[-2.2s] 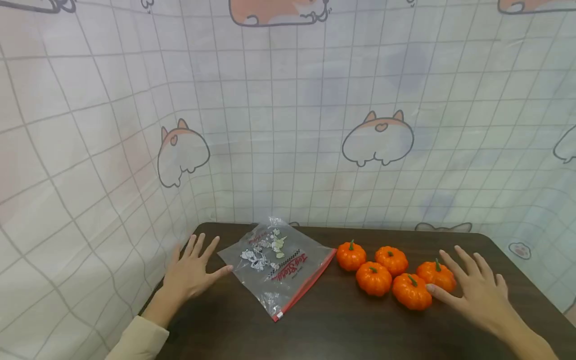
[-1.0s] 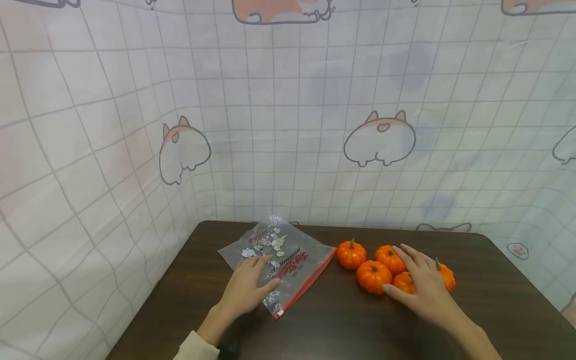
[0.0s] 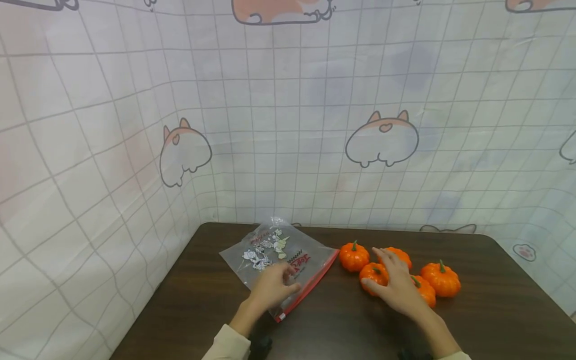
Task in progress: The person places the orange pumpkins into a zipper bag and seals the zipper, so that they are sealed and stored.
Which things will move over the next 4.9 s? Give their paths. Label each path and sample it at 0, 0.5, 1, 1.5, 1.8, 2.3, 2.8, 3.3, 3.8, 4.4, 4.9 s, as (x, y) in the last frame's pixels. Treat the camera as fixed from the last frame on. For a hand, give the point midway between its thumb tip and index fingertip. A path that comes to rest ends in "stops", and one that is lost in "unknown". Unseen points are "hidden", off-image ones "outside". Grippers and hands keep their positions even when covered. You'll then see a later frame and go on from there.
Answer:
clear printed zipper bag with red zip: (280, 262) (280, 262) (279, 260) (279, 254) (278, 255) (277, 254) (277, 252) stops
small orange pumpkin: (374, 278) (373, 279) (365, 281) (362, 283) (360, 283) (360, 284) (359, 285) (358, 283) (358, 281) (357, 280) (355, 278)
left hand: (298, 277) (299, 290) (293, 285) (293, 271) (295, 274) (297, 277) (296, 269) (293, 268) (292, 266) (291, 258) (292, 256)
right hand: (363, 260) (359, 260) (356, 263) (356, 267) (356, 270) (355, 272) (354, 276) (353, 274) (353, 272) (353, 272) (349, 270)

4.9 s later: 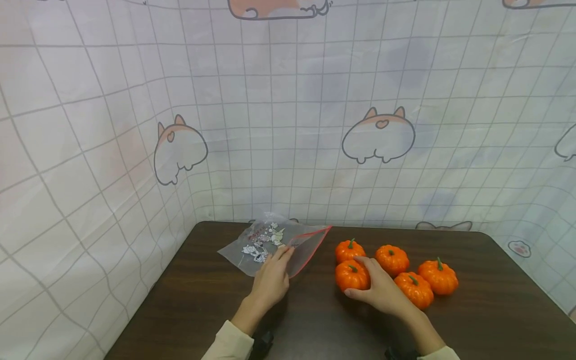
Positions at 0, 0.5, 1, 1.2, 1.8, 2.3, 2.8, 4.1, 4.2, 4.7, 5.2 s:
clear printed zipper bag with red zip: (275, 246) (280, 246) (282, 246) (283, 246) stops
small orange pumpkin: (352, 276) (344, 272) (333, 264) (328, 261) (322, 259) (321, 265) (319, 266) (310, 266) (309, 266) stops
left hand: (289, 254) (290, 256) (292, 257) (292, 257) (294, 257) (295, 254) (297, 256) (301, 258) stops
right hand: (346, 268) (338, 265) (330, 258) (325, 255) (319, 253) (318, 258) (318, 260) (313, 264) (313, 264) (310, 264) (303, 265)

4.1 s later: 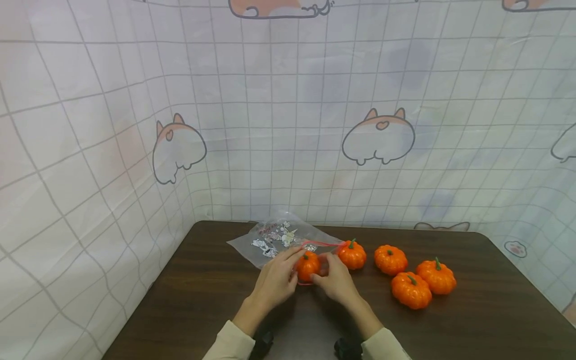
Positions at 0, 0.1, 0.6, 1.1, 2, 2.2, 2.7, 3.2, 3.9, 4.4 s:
right hand: (312, 264) (312, 264) (309, 264) (303, 265) (346, 244) (352, 243) (348, 248) (346, 253) (346, 254) (346, 258)

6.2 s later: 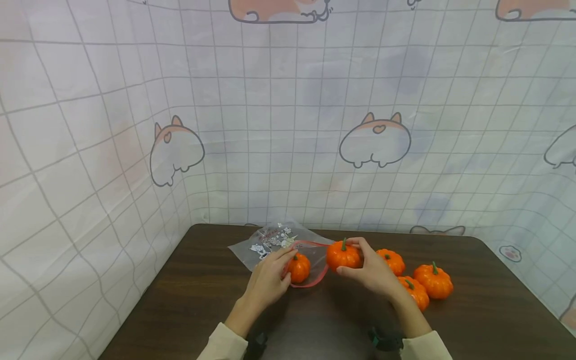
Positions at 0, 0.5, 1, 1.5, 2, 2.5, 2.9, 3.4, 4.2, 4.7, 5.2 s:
small orange pumpkin: (343, 257) (332, 261) (326, 266) (321, 270) (317, 272) (314, 273) stops
left hand: (293, 259) (293, 259) (294, 259) (296, 261) (299, 263) (301, 264) (302, 265) (302, 264) (304, 265) stops
right hand: (338, 251) (329, 256) (321, 260) (316, 266) (312, 267) stops

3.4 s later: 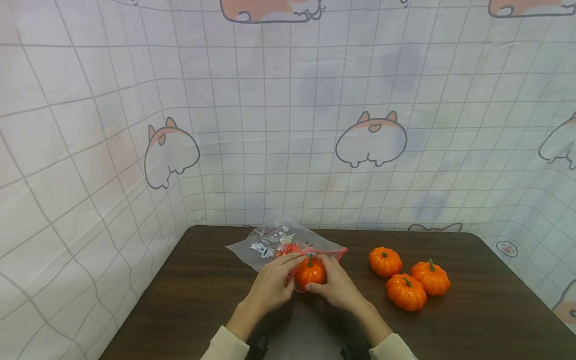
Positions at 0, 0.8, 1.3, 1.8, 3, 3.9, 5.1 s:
right hand: (307, 268) (308, 270) (308, 270) (307, 269) (309, 268) (334, 253) (401, 267)

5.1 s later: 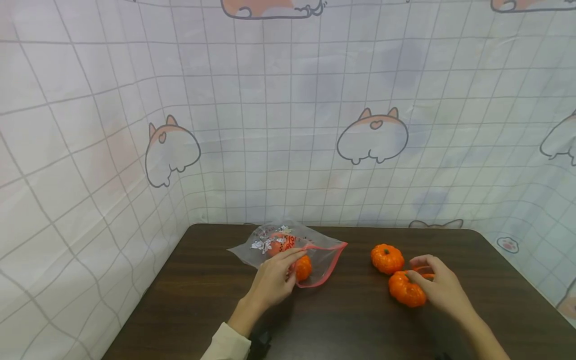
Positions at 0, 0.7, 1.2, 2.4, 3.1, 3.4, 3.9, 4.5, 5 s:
small orange pumpkin: (408, 289) (407, 289) (405, 289) (404, 289) (402, 290) (400, 289) (397, 281) (385, 262) (369, 258)
right hand: (402, 263) (403, 272) (398, 277) (396, 281) (397, 283) (395, 282) (392, 273) (380, 257) (366, 251)

